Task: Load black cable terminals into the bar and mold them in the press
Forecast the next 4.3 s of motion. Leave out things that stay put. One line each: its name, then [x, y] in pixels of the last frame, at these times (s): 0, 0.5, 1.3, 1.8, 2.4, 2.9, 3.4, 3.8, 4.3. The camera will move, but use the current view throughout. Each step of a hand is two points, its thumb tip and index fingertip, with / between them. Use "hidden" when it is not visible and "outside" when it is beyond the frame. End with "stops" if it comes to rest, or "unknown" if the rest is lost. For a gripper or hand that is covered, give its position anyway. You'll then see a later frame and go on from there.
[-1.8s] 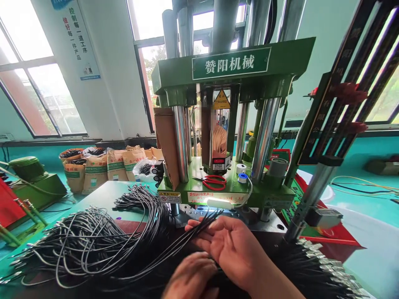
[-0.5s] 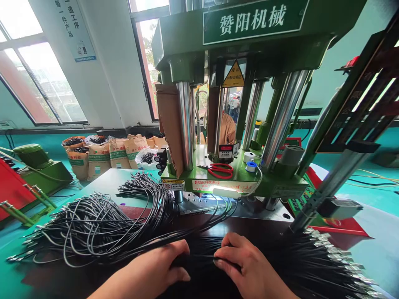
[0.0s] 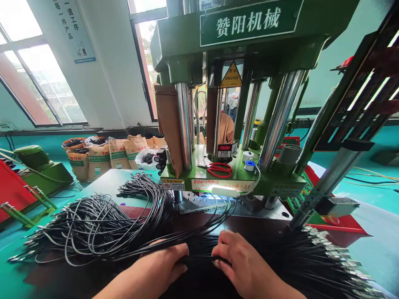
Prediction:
black cable bunch with metal terminals: [199, 261] [201, 256] [206, 251] [213, 263] [294, 261] [270, 256] [250, 250] [258, 257] [274, 270]
long metal terminal bar: hidden hidden hidden hidden hidden hidden hidden [260, 224] [292, 250]
left hand: [182, 268]/[188, 263] [184, 287]/[191, 257] [187, 260]/[187, 257] [190, 285]/[195, 274] outside/[308, 298] [286, 263]/[278, 269] [265, 260]/[253, 268] [280, 275]/[259, 276] [299, 280]/[285, 295]
right hand: [220, 260]/[215, 265] [224, 253]/[212, 250] [235, 255]/[228, 255] unknown

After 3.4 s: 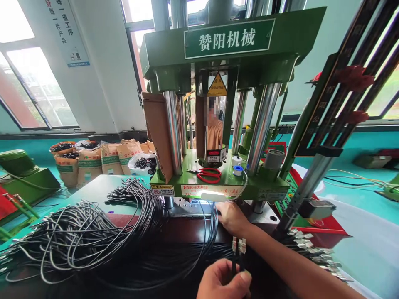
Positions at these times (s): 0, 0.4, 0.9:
black cable bunch with metal terminals: [238, 257] [246, 266] [261, 279]
long metal terminal bar: hidden [249, 231] [279, 256]
left hand: [252, 268]/[242, 277] [266, 283]/[247, 286] [284, 288]/outside
right hand: [214, 218]/[216, 216] [271, 249]/[256, 248] [298, 271]/[274, 259]

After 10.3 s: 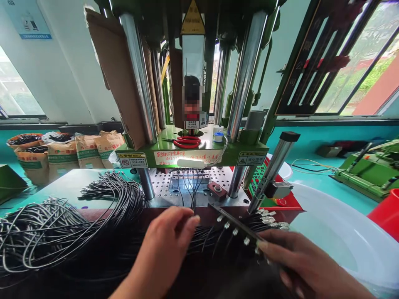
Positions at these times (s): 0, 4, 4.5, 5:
black cable bunch with metal terminals: [193, 200] [110, 189] hidden hidden
black cable bunch with metal terminals: [228, 241] [213, 216] [219, 229] [220, 226]
long metal terminal bar: [242, 229] [208, 196] [233, 214] [235, 213]
left hand: [198, 221]/[195, 217] [104, 176]/[92, 185] [189, 204]/[198, 201] [204, 203]/[207, 201]
right hand: [256, 240]/[250, 245] [196, 181]/[197, 180] unknown

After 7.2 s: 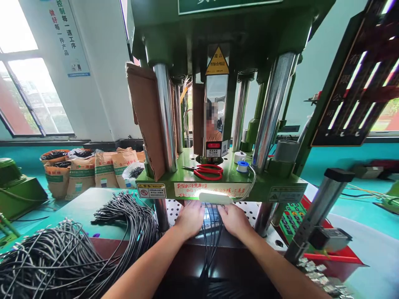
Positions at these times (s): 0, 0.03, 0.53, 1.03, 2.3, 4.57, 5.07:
black cable bunch with metal terminals: [211, 241] [211, 241] [212, 242] [212, 242] [211, 246] [212, 254] [211, 257]
left hand: [204, 212]/[203, 205] [205, 212]/[204, 206] [204, 211]/[206, 205] [207, 213]/[211, 204] [206, 212]/[206, 206] unknown
right hand: [220, 208]/[223, 210] [219, 208]/[222, 211] [218, 211]/[220, 209] [210, 208]/[211, 203] [210, 212]/[211, 207] unknown

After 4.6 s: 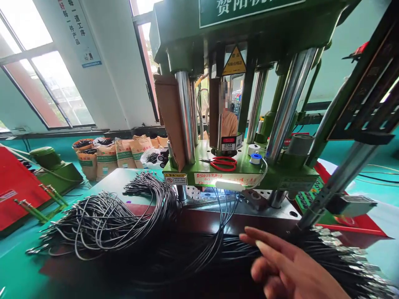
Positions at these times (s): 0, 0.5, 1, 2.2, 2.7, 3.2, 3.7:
black cable bunch with metal terminals: [223, 223] [222, 225] [202, 218] stops

